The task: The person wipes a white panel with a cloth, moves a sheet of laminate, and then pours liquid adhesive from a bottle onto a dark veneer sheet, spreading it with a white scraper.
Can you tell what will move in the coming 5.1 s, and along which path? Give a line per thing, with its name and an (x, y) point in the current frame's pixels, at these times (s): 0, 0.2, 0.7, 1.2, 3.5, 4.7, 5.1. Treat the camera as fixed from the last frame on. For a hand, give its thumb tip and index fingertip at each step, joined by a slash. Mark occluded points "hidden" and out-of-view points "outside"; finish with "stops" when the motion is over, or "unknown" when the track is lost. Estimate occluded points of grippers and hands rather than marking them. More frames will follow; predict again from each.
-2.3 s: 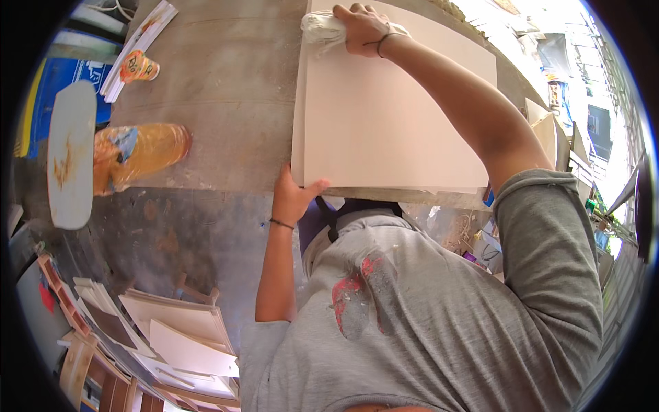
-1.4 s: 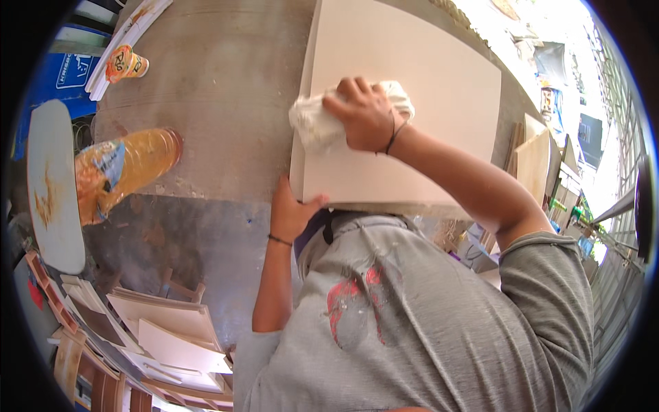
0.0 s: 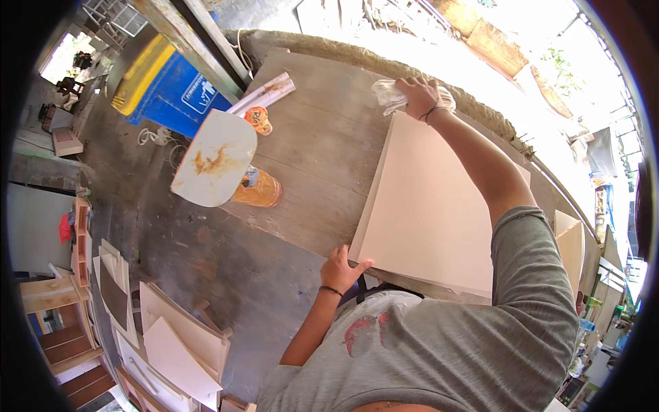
white cloth rag: (410, 96) (357, 112) (325, 163) stops
white panel with tan wood back: (438, 206) (438, 206) (438, 206) (450, 211) (450, 244) (442, 238) (442, 238)
left hand: (370, 263)/(346, 248) (362, 267)/(345, 255) (363, 269)/(342, 231) (362, 260)/(340, 224) (380, 261)/(361, 252) (351, 343)/(359, 336) (267, 352)/(282, 341)
right hand: (403, 101)/(394, 84) (355, 123)/(340, 112) (362, 181)/(357, 151) (500, 259)/(504, 264) (526, 248)/(513, 250) (353, 298)/(345, 285) (333, 256)/(331, 248)

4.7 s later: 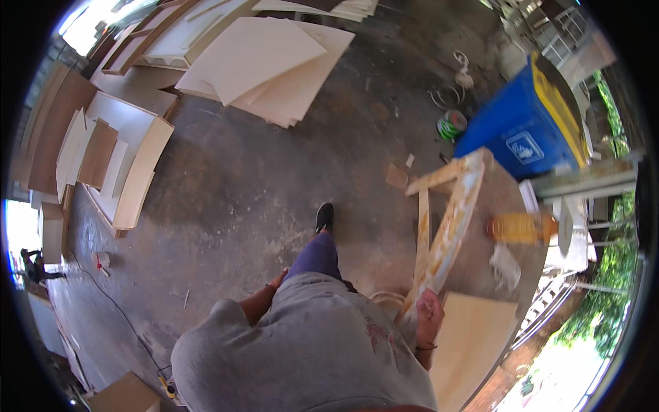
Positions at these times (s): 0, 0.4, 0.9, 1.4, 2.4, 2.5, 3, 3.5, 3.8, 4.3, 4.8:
dark brown laminate sheet with pale back: outside outside outside outside outside outside outside outside (369, 12) (300, 103) (245, 367)
left hand: (286, 268)/(285, 272) (300, 177)/(304, 193) (327, 143)/(339, 161) (340, 79)/(356, 90) (396, 50)/(403, 78) (398, 51)/(406, 79) (398, 50)/(404, 78) (358, 62)/(357, 103) (404, 92)/(414, 137) (346, 147)/(342, 173) (388, 393)/(370, 390)
right hand: (420, 298)/(426, 288) (408, 261)/(411, 258) (424, 139)/(422, 138) (374, 35)/(372, 37) (333, 14)/(333, 22) (330, 14)/(331, 18) outside outside (283, 17)/(290, 23) (202, 118)/(229, 133) (179, 263)/(189, 263)

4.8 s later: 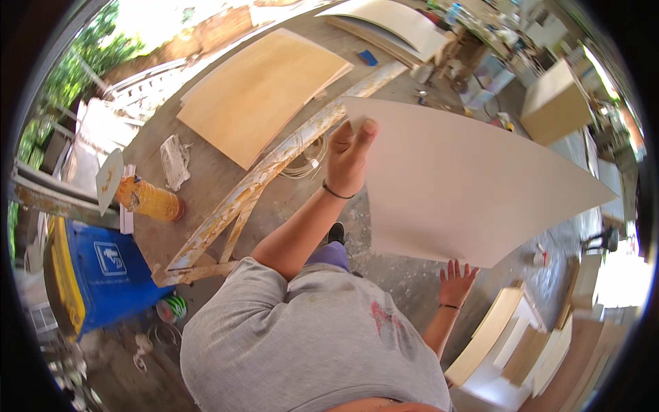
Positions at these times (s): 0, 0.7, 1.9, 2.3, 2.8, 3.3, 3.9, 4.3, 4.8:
dark brown laminate sheet with pale back: (463, 180) (391, 47) (312, 19) (298, 37) (299, 37) (297, 39) (296, 46) (295, 51) (309, 49)
left hand: (369, 121)/(380, 129) (292, 57)/(285, 56) (243, 171)/(247, 176) (243, 173)/(247, 178) (243, 175)/(248, 179) (243, 176)/(248, 180) (233, 182)/(234, 185) (234, 184)/(236, 190) (276, 132)/(276, 144)
right hand: (478, 267)/(468, 262) (474, 84)/(464, 81) outside/(284, 5) (277, 9)/(271, 13) (274, 3)/(269, 11) (272, 3)/(267, 11) (273, 11)/(267, 13) (278, 15)/(271, 18) (276, 22)/(272, 29)

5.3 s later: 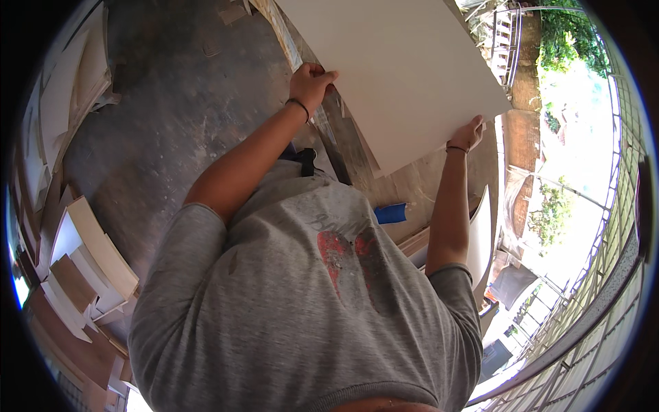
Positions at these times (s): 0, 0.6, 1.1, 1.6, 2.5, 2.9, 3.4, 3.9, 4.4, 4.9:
dark brown laminate sheet with pale back: (391, 62) (388, 56) (387, 51) (382, 56) (387, 48) (389, 50) (379, 50) (376, 49) (386, 56) (386, 57)
left hand: (335, 73)/(323, 71) (324, 71)/(315, 72) (324, 81)/(318, 85) outside outside outside outside outside outside outside
right hand: (481, 117)/(474, 110) (457, 108)/(457, 117) (455, 108)/(456, 119) (451, 119)/(450, 131) (420, 24)/(449, 34) outside (408, 17)/(433, 23) (447, 100)/(467, 123) (423, 141)/(441, 160) (392, 154)/(413, 172)

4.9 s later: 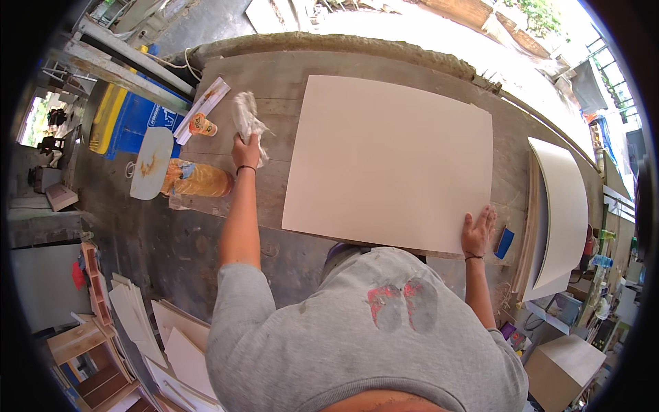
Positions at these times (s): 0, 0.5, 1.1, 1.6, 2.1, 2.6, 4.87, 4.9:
white cloth rag: (248, 124) (444, 222) (515, 261) (507, 219) (467, 198) (450, 279) (474, 121) (472, 129)
left hand: (255, 132)/(241, 131) (416, 200)/(432, 205) (484, 266)/(485, 242) (406, 189)/(403, 158) (401, 194)/(397, 158) (398, 185)/(395, 155) (399, 94)/(385, 83) (398, 92)/(384, 80)
right hand: (468, 215)/(489, 206) (464, 211)/(438, 192) (524, 253)/(510, 236) (490, 219)/(498, 197) (459, 206)/(457, 187) (443, 286)/(444, 266) (472, 143)/(465, 124) (471, 149)/(461, 131)

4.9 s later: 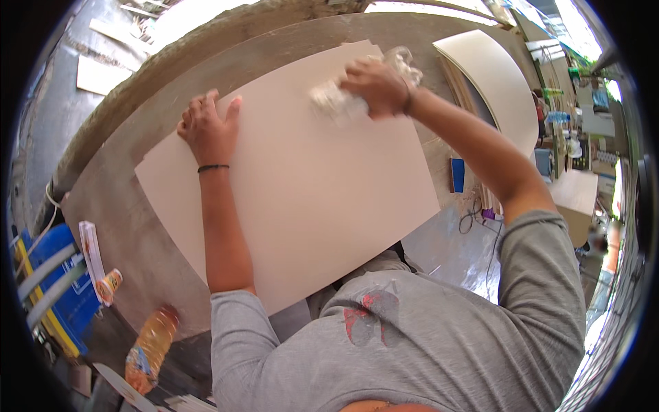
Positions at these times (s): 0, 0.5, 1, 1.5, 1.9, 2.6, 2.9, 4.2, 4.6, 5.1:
white cloth rag: (360, 88) (371, 111) (303, 106) (242, 126) (171, 177) (407, 218) (326, 142) (410, 221) (199, 193) (397, 219)
left hand: (237, 99)/(213, 95) (168, 188)/(163, 207) (164, 192)/(161, 203) (151, 197)/(168, 203) (138, 206)/(168, 195) (184, 215)/(181, 229) (189, 211)/(186, 225) (217, 253)/(215, 261) (218, 253)/(214, 258) (250, 296)/(246, 297)
right hand: (370, 103)/(345, 89) (381, 123)/(357, 124) (329, 118)/(292, 128) (263, 129)/(235, 146) (185, 172)/(169, 197) (406, 222)/(384, 217) (340, 151)/(310, 148) (417, 228)/(391, 229) (211, 183)/(190, 181) (408, 226)/(381, 231)

